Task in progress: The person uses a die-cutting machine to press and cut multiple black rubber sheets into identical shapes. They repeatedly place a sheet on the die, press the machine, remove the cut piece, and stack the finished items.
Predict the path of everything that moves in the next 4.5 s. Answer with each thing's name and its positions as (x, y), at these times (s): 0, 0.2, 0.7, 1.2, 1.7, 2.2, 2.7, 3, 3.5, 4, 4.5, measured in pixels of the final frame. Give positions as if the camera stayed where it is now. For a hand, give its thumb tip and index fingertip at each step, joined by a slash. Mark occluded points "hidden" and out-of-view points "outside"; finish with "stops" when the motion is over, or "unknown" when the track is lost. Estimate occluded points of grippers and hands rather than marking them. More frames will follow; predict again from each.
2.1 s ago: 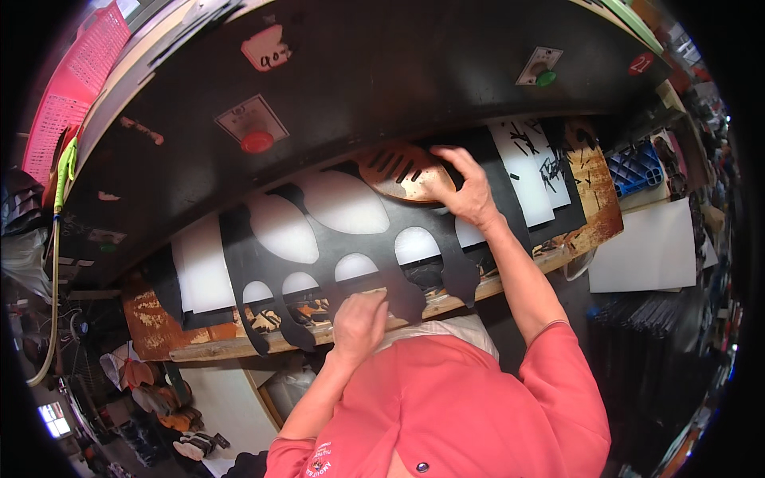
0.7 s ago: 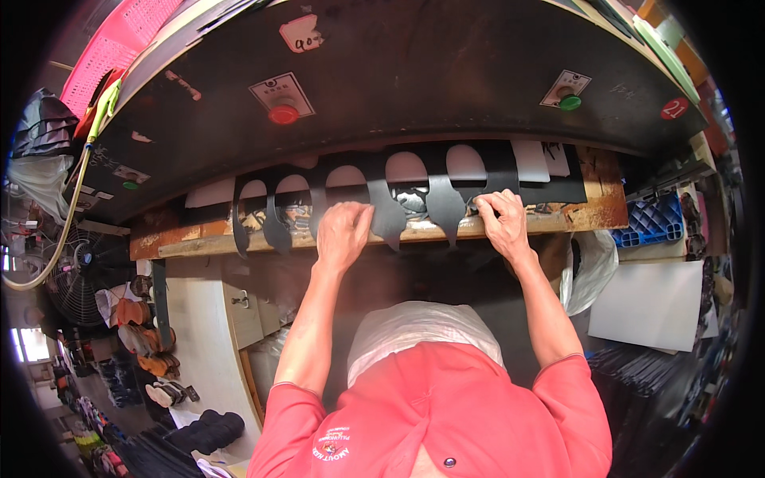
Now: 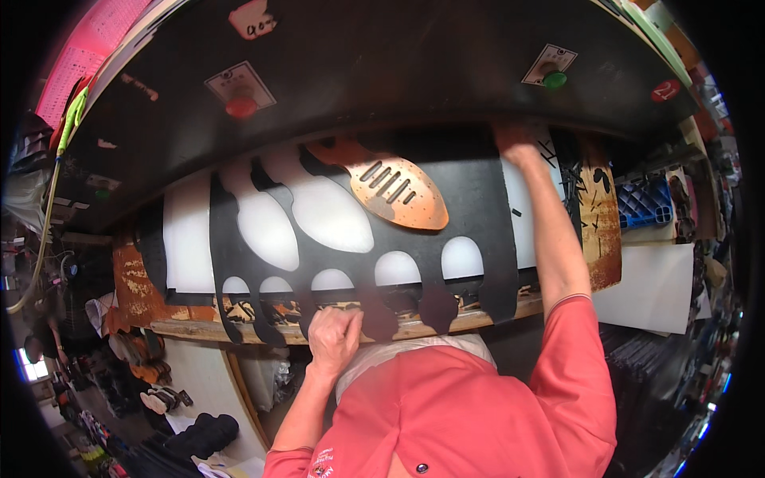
orange sole-shaped cutting die: (382, 183) (382, 183) (375, 166) (424, 150) (484, 172) (547, 178) (516, 195) (520, 195) (532, 191) (523, 184) (447, 147)
black slotted rubber sole piece: hidden hidden hidden (399, 155) (340, 163) (304, 178) (311, 176) (305, 180) (138, 223) (147, 223) (147, 223)
left hand: (359, 315)/(358, 317) (364, 319)/(362, 318) (341, 184)/(332, 165) (401, 201)/(372, 174) (326, 209)/(340, 209) (296, 223)/(303, 218) (295, 227)/(301, 222) (298, 224)/(302, 220) (165, 230)/(168, 230) (158, 247)/(148, 244) (332, 144)/(330, 125)
right hand: (492, 129)/(493, 122) (521, 130)/(525, 124) (399, 216)/(388, 163) (434, 172)/(422, 141) (528, 184)/(489, 155) (575, 178)/(548, 164) (529, 188)/(531, 176) (548, 193)/(558, 185) (540, 203)/(548, 190) (506, 221)/(531, 185) (475, 216)/(466, 162)

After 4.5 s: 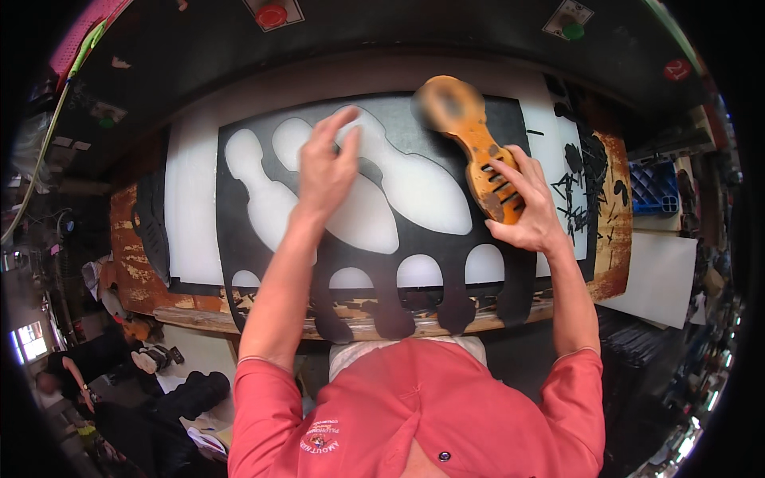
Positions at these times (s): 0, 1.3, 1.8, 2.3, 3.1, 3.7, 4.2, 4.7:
orange sole-shaped cutting die: (476, 146) (483, 167) (507, 208) (507, 208) (507, 208) (476, 157) (523, 171) (512, 201)
black slotted rubber sole piece: hidden hidden hidden hidden hidden hidden (501, 176) (396, 206)
worn sliding press table with white cutting board: (377, 227) (377, 227) (392, 222) (386, 235) (383, 232) (369, 205) stops
left hand: (350, 133)/(349, 111) (376, 272)/(383, 255) (395, 297)/(396, 297) (390, 288)/(389, 291) (392, 293)/(384, 296) (437, 167)/(429, 143) (507, 213)/(477, 175) (381, 224)/(393, 209)
right hand: (497, 222)/(494, 164) (492, 221)/(525, 182) (597, 202)/(601, 198) (537, 264)/(538, 262) (541, 263)/(539, 260) (496, 212)/(498, 155) (546, 233)/(534, 177) (522, 240)/(516, 199)

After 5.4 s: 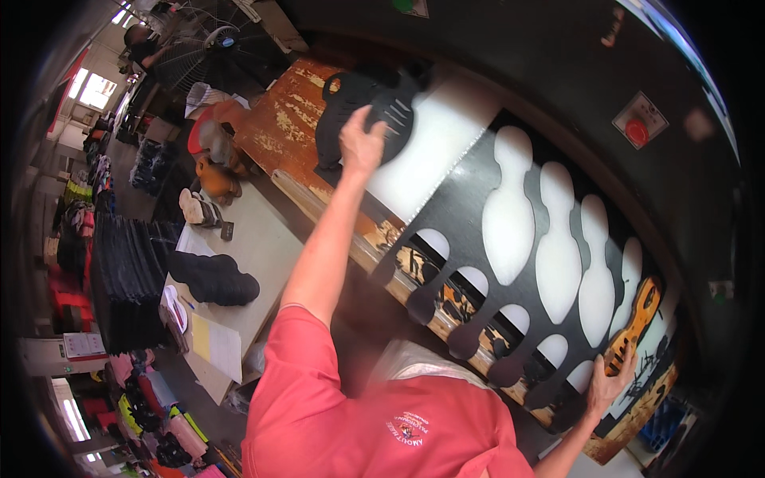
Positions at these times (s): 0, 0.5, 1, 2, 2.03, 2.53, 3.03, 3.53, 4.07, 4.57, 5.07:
orange sole-shaped cutting die: (633, 325) (634, 324) (656, 370) (625, 350) (621, 347) (595, 352) (595, 352) (608, 343) (650, 368) stops
black rubber sheet with cutouts: (532, 275) (532, 275) (532, 275) (514, 278) (514, 274) (497, 261) (489, 275) (496, 282) (494, 276) (493, 270) (498, 312)
black slotted rubber sole piece: (385, 116) (364, 108) (364, 108) (364, 108) (364, 108) (364, 108) (364, 108) (364, 108) (364, 108) (364, 108) hidden
left hand: (384, 125)/(372, 109) (343, 117)/(334, 107) (522, 230)/(520, 202) (507, 204)/(490, 175) (494, 199)/(476, 170) (452, 198)/(445, 179) (480, 210)/(470, 192) (481, 210)/(477, 193) (403, 174)/(387, 168) (419, 147)/(419, 152) (517, 249)/(521, 247)
right hand: (602, 361)/(630, 344) (599, 361)/(629, 345) (639, 409)/(653, 373) (596, 390)/(624, 372) (590, 388)/(620, 369) (616, 348)/(636, 331) (646, 315)/(658, 304) (576, 388)/(610, 357) (610, 373)/(626, 363) (546, 414)/(554, 404) (478, 469)/(482, 456)

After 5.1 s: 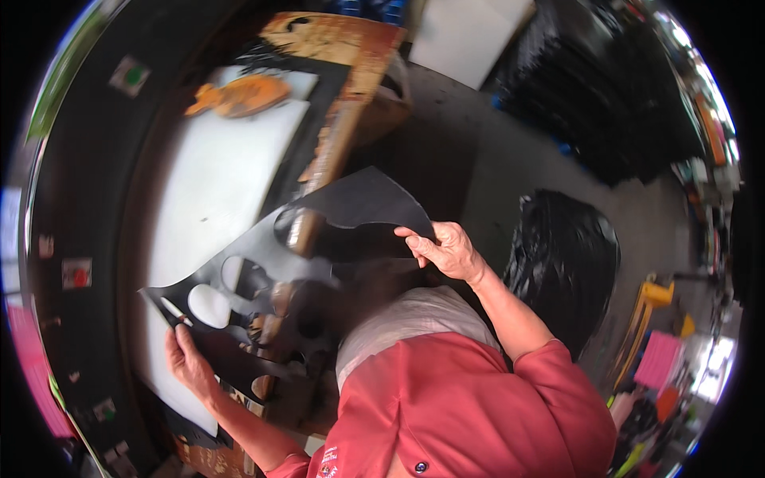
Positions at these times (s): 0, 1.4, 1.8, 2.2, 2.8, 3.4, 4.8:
black rubber sheet with cutouts: (281, 269) (605, 312) (567, 261) (567, 261) (567, 261) hidden hidden
left hand: (177, 327)/(180, 318) (667, 265)/(668, 262) (566, 226)/(556, 216) (564, 237)/(559, 233) (560, 122)/(556, 123) (559, 19)/(553, 12) (574, 11)/(572, 12)
right hand: (408, 236)/(397, 235) (720, 349)/(717, 343) (641, 287)/(642, 289) (542, 315)/(538, 319) (585, 191)/(583, 192) (622, 75)/(622, 74) (613, 51)/(618, 51)

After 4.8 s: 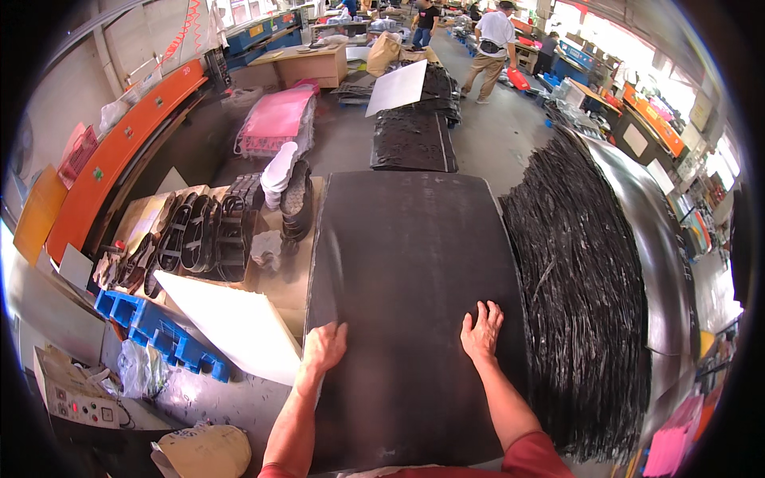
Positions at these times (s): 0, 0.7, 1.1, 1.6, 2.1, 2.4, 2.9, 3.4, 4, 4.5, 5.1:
uncut black rubber sheet: (412, 317) (463, 305) (486, 356) (499, 466) outside outside outside hidden hidden hidden hidden
left hand: (342, 331)/(339, 335) (446, 390)/(434, 392) (480, 454)/(469, 451) outside outside outside outside unknown
right hand: (467, 318)/(480, 304) (526, 307)/(507, 297) (569, 340)/(550, 331) (587, 456)/(601, 423) outside outside unknown

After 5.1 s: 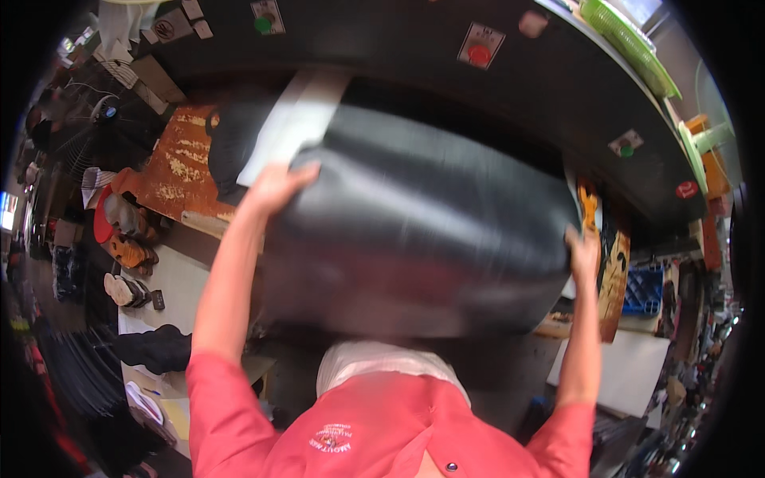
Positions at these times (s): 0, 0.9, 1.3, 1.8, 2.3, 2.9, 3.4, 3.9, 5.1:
orange sole-shaped cutting die: (588, 209) (588, 209) (588, 209) (588, 209) (588, 209) (588, 209) (582, 228) (540, 216) (351, 123)
uncut black rubber sheet: (424, 221) (428, 194) (429, 188) (379, 186) (444, 182) (450, 191) (443, 176) stops
left hand: (318, 170)/(314, 166) (326, 110)/(317, 107) (330, 105)/(316, 110) (234, 149)/(227, 158) (319, 114)/(305, 123) (326, 98)/(314, 96) (322, 148)/(316, 134) (328, 147)/(325, 132) (318, 146)/(323, 127)
right hand: (570, 231)/(571, 229) (555, 211)/(562, 229) (554, 202)/(560, 212) (501, 162)/(504, 172) (556, 176)/(554, 185) (553, 190)/(557, 195) (571, 259)/(592, 232) (532, 269)/(551, 236) (337, 159)/(368, 118)

